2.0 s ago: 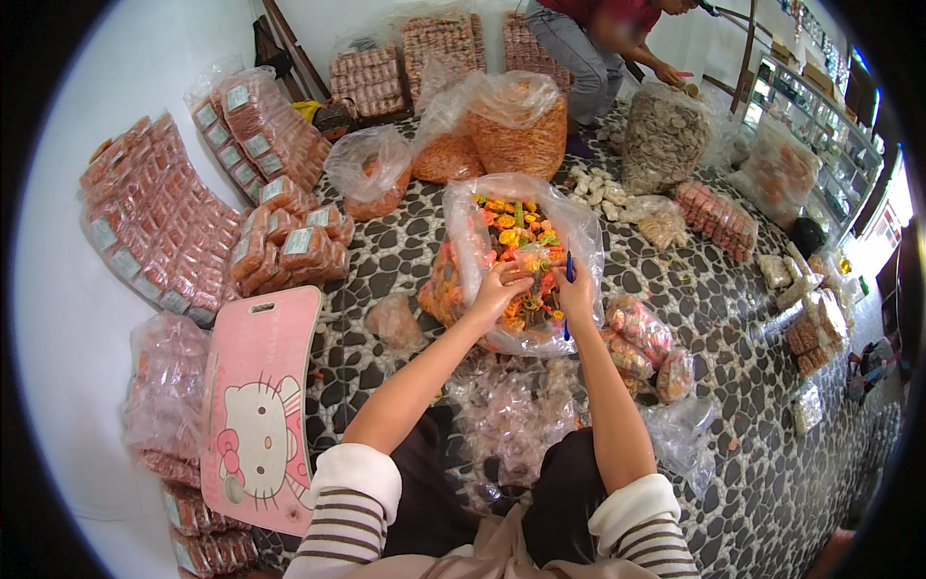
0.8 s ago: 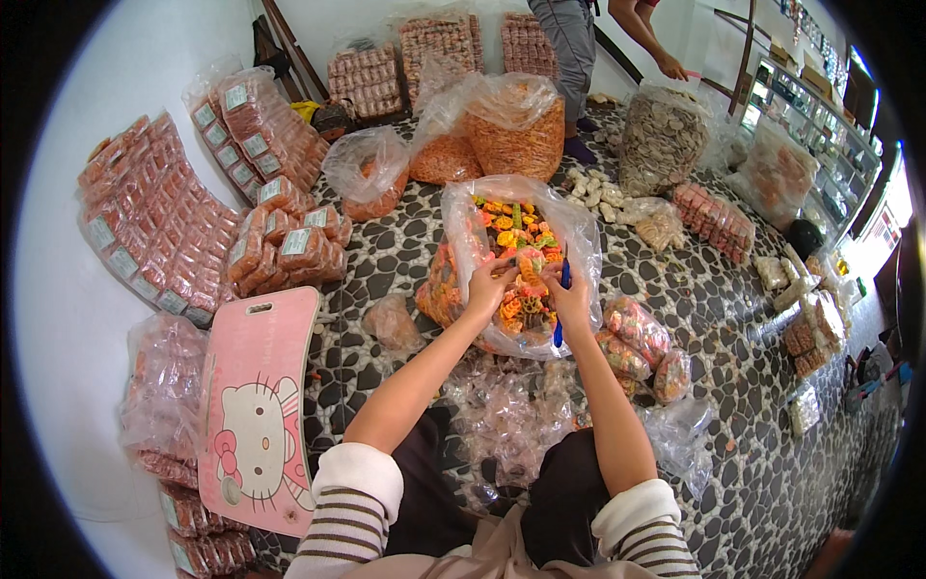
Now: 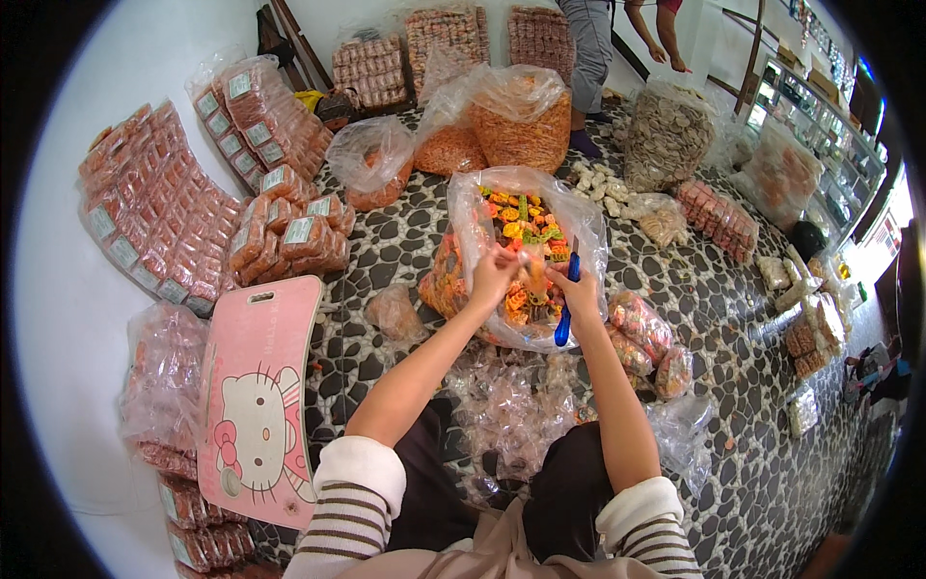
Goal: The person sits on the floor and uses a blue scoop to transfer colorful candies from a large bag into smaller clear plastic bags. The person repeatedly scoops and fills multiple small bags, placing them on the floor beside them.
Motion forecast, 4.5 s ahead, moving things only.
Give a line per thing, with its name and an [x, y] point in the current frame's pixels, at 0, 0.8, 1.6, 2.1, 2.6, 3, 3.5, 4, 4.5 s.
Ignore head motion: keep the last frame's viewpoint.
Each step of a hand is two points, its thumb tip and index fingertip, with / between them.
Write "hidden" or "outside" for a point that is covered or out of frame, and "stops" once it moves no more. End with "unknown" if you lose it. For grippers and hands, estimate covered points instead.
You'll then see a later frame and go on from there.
blue-handled knife: [572, 284] [576, 285] [560, 289] [572, 287] [598, 295] [692, 369] [638, 408] [646, 394] [633, 290]
small clear snack packet: [534, 268] [539, 275] [536, 271] [541, 267] [523, 257] [632, 333] hidden hidden hidden
small clear snack packet: hidden hidden hidden hidden hidden [640, 375] [624, 393] [622, 384] [593, 267]
left hand: [526, 255]/[517, 261] [529, 260]/[524, 261] [536, 266]/[537, 258] [534, 263]/[537, 261] [512, 251]/[505, 249] [614, 336]/[612, 325] [611, 395]/[623, 381] [624, 385]/[621, 374] [591, 257]/[594, 252]
right hand: [548, 273]/[556, 269] [554, 275]/[560, 281] [539, 277]/[549, 275] [552, 276]/[564, 262] [583, 288]/[588, 275] [683, 352]/[681, 348] [634, 410]/[637, 407] [641, 393]/[643, 389] [629, 288]/[638, 293]

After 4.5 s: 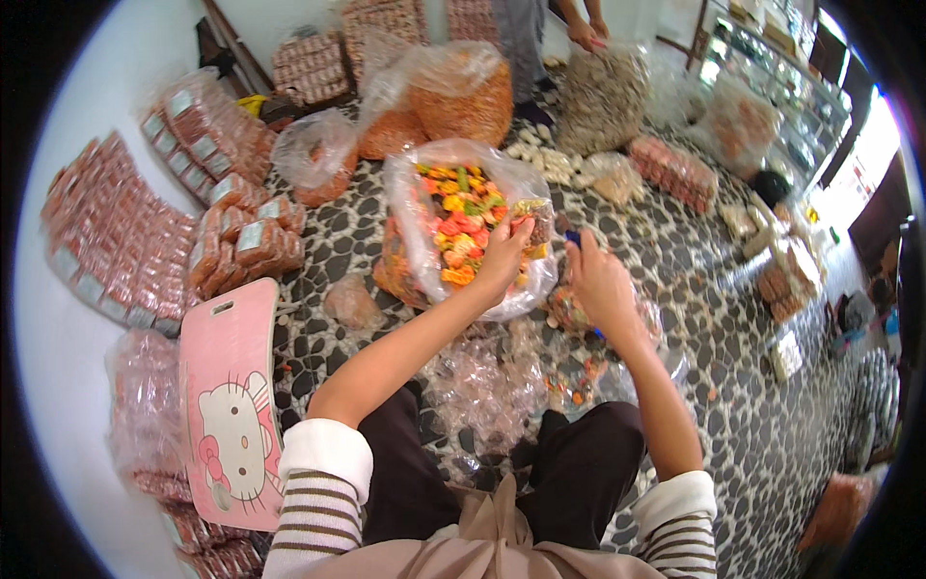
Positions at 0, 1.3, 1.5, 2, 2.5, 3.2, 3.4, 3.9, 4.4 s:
blue-handled knife: [577, 246] [485, 236] [480, 239] [488, 229] [477, 233] [510, 232] [525, 245] [516, 251] [516, 239]
small clear snack packet: [531, 227] [441, 224] [441, 226] [452, 230] [447, 239] [462, 249] [460, 249] [466, 231] [469, 235]
left hand: [529, 218]/[534, 213] [445, 222]/[433, 214] [442, 226]/[432, 219] [460, 250]/[461, 231] [453, 264]/[457, 242] [451, 271]/[443, 257] [456, 261]/[445, 254] [453, 224]/[461, 226] [459, 233]/[453, 227]
right hand: [571, 245]/[583, 249] [467, 242]/[476, 232] [461, 244]/[473, 234] [480, 238]/[491, 229] [472, 241]/[481, 229] [500, 232]/[511, 229] [508, 238]/[518, 238] [490, 230]/[496, 231] [489, 236]/[500, 227]

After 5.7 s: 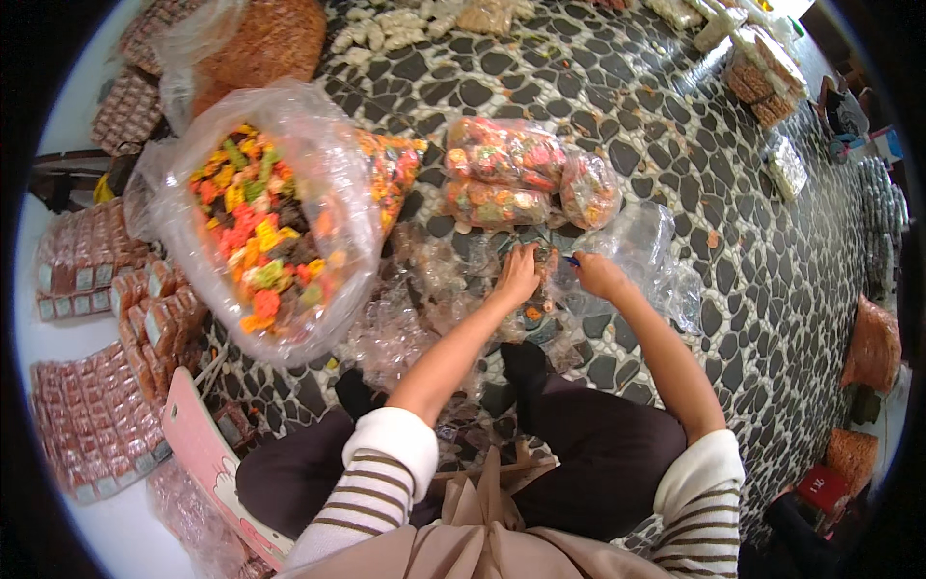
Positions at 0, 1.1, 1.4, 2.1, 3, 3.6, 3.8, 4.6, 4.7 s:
blue-handled knife: [574, 262] [287, 186] [251, 232] [289, 226] [286, 239] [283, 236] [303, 198] [309, 187] [305, 201]
small clear snack packet: [540, 261] [215, 255] [201, 290] [199, 272] [243, 308] [230, 277] [232, 252] [226, 236] [218, 229]
left hand: [543, 271]/[534, 243] [226, 212]/[241, 191] [205, 251]/[212, 232] [190, 256]/[206, 240] [268, 317]/[252, 305] [234, 247]/[229, 242] [240, 240]/[241, 232] [244, 234]/[220, 226] [239, 233]/[222, 220]
right hand: [574, 267]/[577, 262] [287, 207]/[307, 189] [264, 246]/[269, 236] [282, 242]/[300, 223] [276, 254]/[283, 227] [272, 262]/[257, 212] [272, 212]/[284, 192] [274, 186]/[280, 181] [269, 189]/[270, 192]

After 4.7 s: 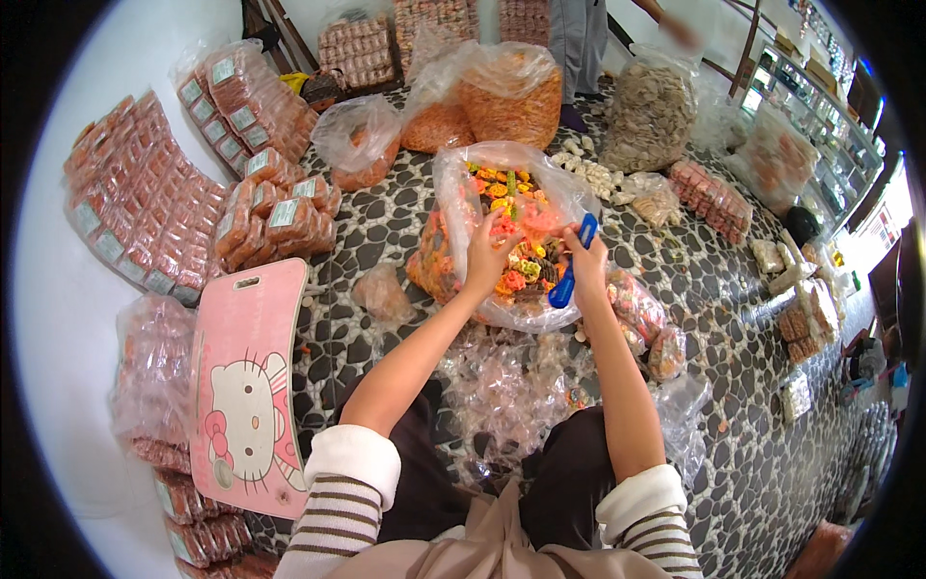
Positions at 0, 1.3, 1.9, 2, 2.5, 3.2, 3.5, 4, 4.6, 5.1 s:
blue-handled knife: [580, 250] [618, 273] [663, 357] [665, 355] [639, 394] [616, 271] [555, 257] [528, 250] [545, 260] [560, 253]
small clear snack packet: [538, 220] [589, 277] [641, 367] [624, 387] hidden hidden hidden hidden hidden hidden
small clear snack packet: [578, 402] [578, 402] [578, 402] [578, 402] [586, 396] [579, 288] [521, 252] [492, 241] [511, 242] [526, 265]
left hand: [521, 231]/[505, 214] [535, 243]/[529, 239] [604, 358]/[602, 352] [593, 370]/[594, 366] [580, 402]/[588, 385] [586, 280]/[584, 267] [523, 232]/[521, 228] [498, 222]/[497, 226] [499, 222]/[502, 218] [525, 266]/[531, 245]
right hand: [567, 229]/[563, 230] [605, 255]/[605, 254] [660, 362]/[662, 351] [663, 362]/[665, 353] [634, 400]/[638, 393] [600, 276]/[609, 273] [554, 262]/[566, 266] [528, 259]/[538, 265] [522, 249]/[533, 246] [539, 251]/[547, 252]

